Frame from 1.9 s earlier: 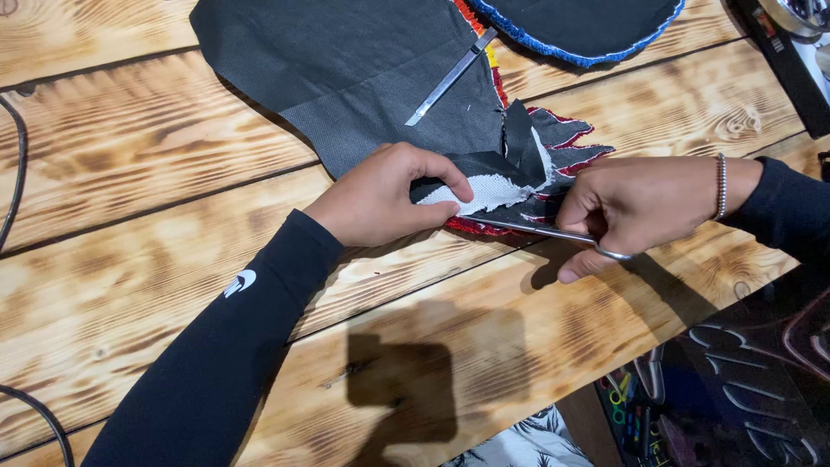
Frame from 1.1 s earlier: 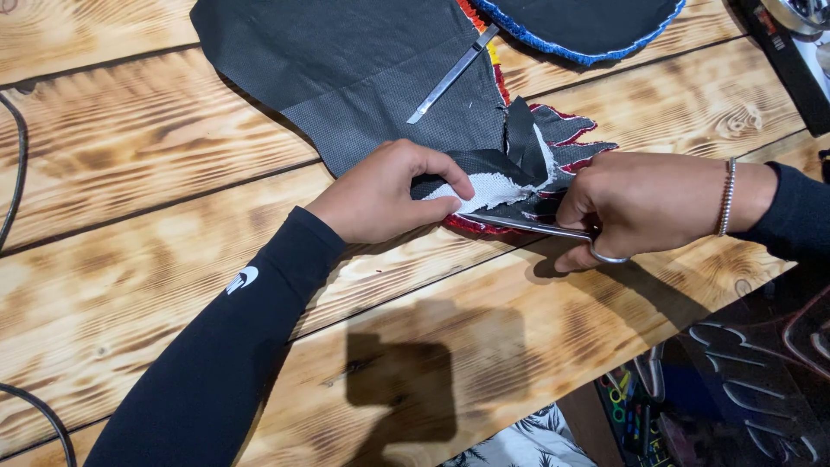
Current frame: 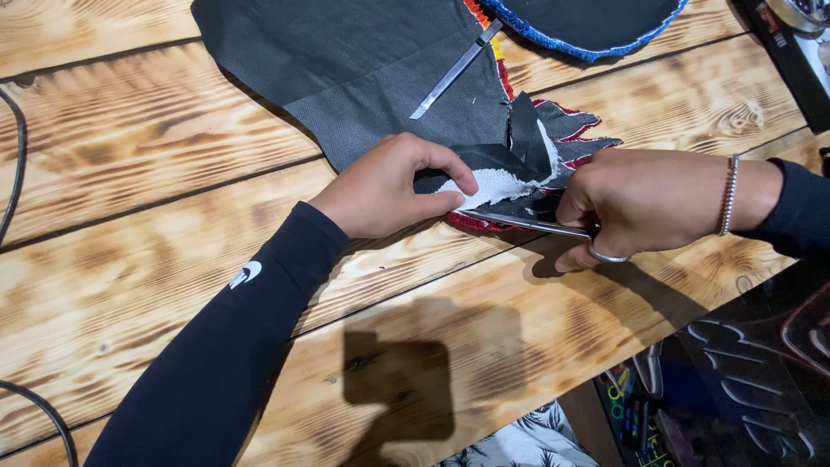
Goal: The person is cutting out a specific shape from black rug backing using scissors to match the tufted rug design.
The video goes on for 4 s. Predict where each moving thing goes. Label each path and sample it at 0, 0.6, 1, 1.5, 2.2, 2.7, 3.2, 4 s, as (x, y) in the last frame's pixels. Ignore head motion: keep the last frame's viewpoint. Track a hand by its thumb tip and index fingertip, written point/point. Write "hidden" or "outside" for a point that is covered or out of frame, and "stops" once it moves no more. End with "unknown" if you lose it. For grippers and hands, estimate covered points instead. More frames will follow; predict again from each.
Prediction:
metal scissors: (545, 227) (547, 228) (540, 239) (552, 238) (565, 225) (560, 220) stops
left hand: (461, 201)/(472, 192) (466, 200)/(477, 190) (468, 201)/(480, 188) (462, 200)/(490, 147) (469, 193)/(487, 125) stops
right hand: (565, 272)/(593, 252) (558, 287)/(621, 252) (557, 297)/(599, 260) (575, 300)/(612, 276) (592, 282)/(632, 265) (584, 270)/(637, 241) (569, 278)/(621, 243) (580, 268)/(633, 238)

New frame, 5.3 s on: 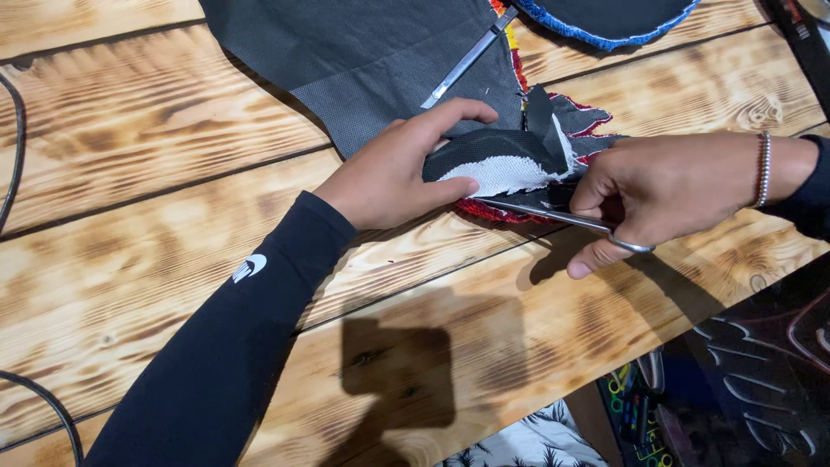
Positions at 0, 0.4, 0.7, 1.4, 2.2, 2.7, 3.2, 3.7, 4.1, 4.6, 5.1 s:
metal scissors: (563, 218) (563, 214) (558, 215) (555, 220) (557, 213) (557, 216) (554, 213) (546, 219) (552, 225) (558, 217) (564, 213)
tufted rug with black backing: (436, 70) (436, 70) (435, 70) (437, 71) (436, 71) (440, 71) (439, 67) (447, 48) (460, 41) stops
left hand: (477, 188)/(493, 117) (479, 188)/(494, 123) (476, 188)/(491, 122) (470, 189)/(489, 116) (474, 186)/(490, 117) (470, 189)/(490, 112) (471, 182)/(501, 118) (448, 221)/(460, 210) (451, 208)/(469, 185) (470, 180)/(470, 170) (486, 177)/(477, 174)
right hand: (584, 274)/(639, 252) (587, 265)/(641, 235) (583, 264)/(628, 238) (576, 274)/(617, 253) (578, 270)/(617, 256) (577, 274)/(615, 256) (573, 274)/(607, 249) (565, 266)/(597, 248) (589, 272)/(631, 250) (574, 275)/(598, 248) (573, 270)/(605, 236)

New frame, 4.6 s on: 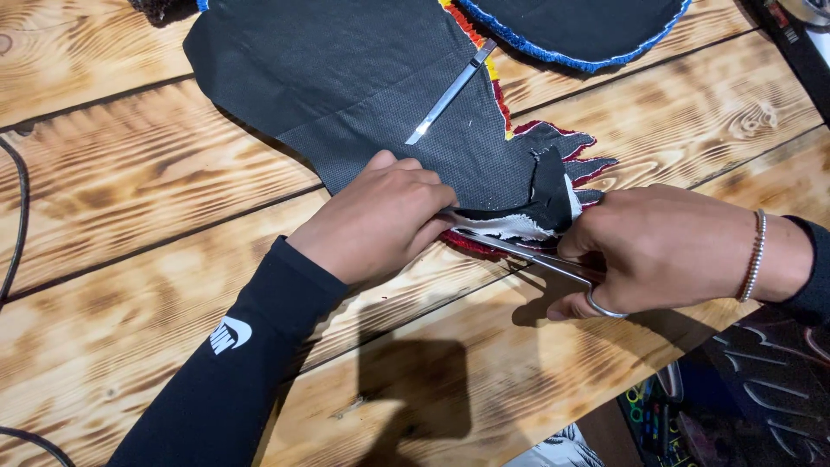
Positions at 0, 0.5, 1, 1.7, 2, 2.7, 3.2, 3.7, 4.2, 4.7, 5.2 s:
tufted rug with black backing: (421, 93) (427, 95) (427, 90) (429, 87) (430, 86) (430, 84) stops
left hand: (446, 229)/(445, 217) (461, 226)/(453, 220) (463, 221)/(452, 213) (463, 214)/(453, 209) (465, 213)/(460, 201) (466, 211)/(458, 206) (460, 218)/(456, 201) (463, 212)/(455, 205) stops
right hand: (558, 323)/(581, 288) (556, 319)/(587, 277) (543, 322)/(573, 291) (540, 321)/(572, 295) (533, 333)/(577, 309) (536, 313)/(559, 285) (529, 333)/(570, 304) (527, 324)/(572, 305) (524, 324)/(561, 312) (545, 322)/(567, 306) (533, 321)/(587, 308)

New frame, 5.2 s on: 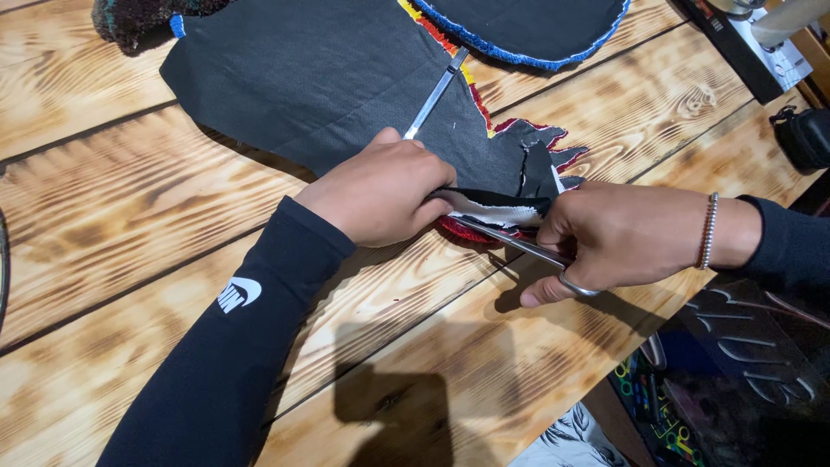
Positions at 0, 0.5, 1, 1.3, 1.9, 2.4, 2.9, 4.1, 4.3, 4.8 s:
metal scissors: (523, 246) (524, 240) (524, 241) (532, 243) (533, 235) (539, 229) (536, 225) (526, 229) stops
left hand: (448, 211)/(439, 206) (448, 209)/(436, 207) (445, 208)/(430, 207) (446, 203)/(438, 203) (456, 198)/(448, 197) (457, 193)/(450, 191) (460, 189)/(453, 188) (449, 198)/(436, 199) (449, 203)/(437, 199) (445, 213)/(432, 199)
right hand: (528, 310)/(575, 291) (533, 294)/(550, 263) (529, 299)/(551, 267) (539, 310)/(585, 291) (542, 298)/(576, 270) (553, 295)/(606, 281) (549, 293)/(606, 271) (544, 292)/(599, 264) (543, 286)/(592, 259) (533, 302)/(600, 265)

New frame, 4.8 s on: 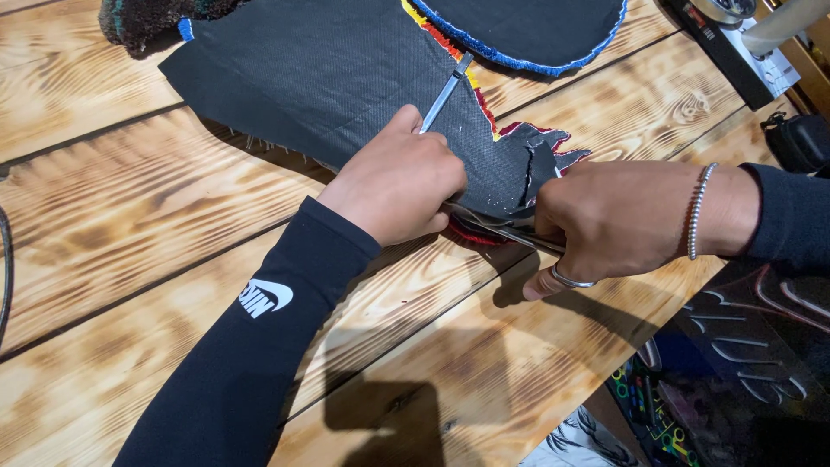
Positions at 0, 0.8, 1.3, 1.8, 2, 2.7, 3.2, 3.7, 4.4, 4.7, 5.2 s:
metal scissors: (521, 236) (522, 235) (524, 234) (524, 230) (522, 231) (520, 232) (533, 231) (557, 210) (577, 237) (570, 263) (541, 207)
tufted rug with black backing: (414, 88) (413, 88) (411, 85) (413, 85) (410, 85) (412, 85) (412, 80) (420, 67) outside (406, 18) outside
left hand: (444, 218)/(431, 204) (448, 204)/(443, 196) (448, 201)/(443, 194) (450, 197)/(441, 193) (449, 199)/(437, 196) (452, 198)/(439, 192) (450, 185)/(446, 181) (456, 157)/(467, 150) (497, 104)/(482, 98) (456, 177)/(446, 167) (440, 209)/(423, 195)
right hand: (534, 304)/(599, 266) (531, 300)/(599, 271) (535, 310)/(595, 285) (532, 298)/(594, 268) (535, 303)/(586, 271) (528, 299)/(589, 266) (542, 301)/(593, 276) (575, 279)/(631, 247) (555, 305)/(597, 289) (591, 344)/(620, 310) (591, 231)/(576, 209)

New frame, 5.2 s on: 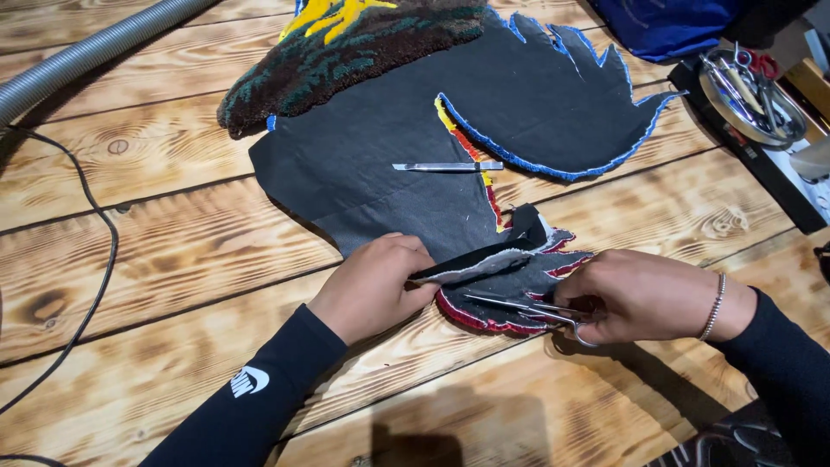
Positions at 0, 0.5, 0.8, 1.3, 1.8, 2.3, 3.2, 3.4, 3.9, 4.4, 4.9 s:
metal scissors: (534, 309) (548, 305) (544, 307) (537, 313) (533, 311) (529, 312) (530, 319) (534, 326) (546, 294) (553, 324) (547, 344)
tufted rug with black backing: (434, 130) (458, 150) (465, 148) (470, 153) (463, 155) (459, 157) (457, 152) (461, 157) (468, 157) (468, 154) (475, 157)
left hand: (436, 291)/(428, 276) (459, 298)/(442, 288) (465, 285)/(432, 266) (470, 293)/(452, 272) (467, 290)/(449, 267) (464, 288)/(447, 268) (455, 294)/(436, 257) (429, 294)/(437, 262) (452, 254)/(457, 244) (457, 254)/(465, 247) (447, 287)/(457, 277)
right hand: (576, 343)/(568, 318) (599, 327)/(583, 306) (592, 333)/(581, 310) (576, 344)/(583, 324) (566, 344)/(568, 326) (563, 342)/(569, 320) (563, 351)/(577, 331) (572, 358)/(588, 337) (579, 334)/(596, 309) (600, 358)/(598, 343) (596, 378)/(594, 350)

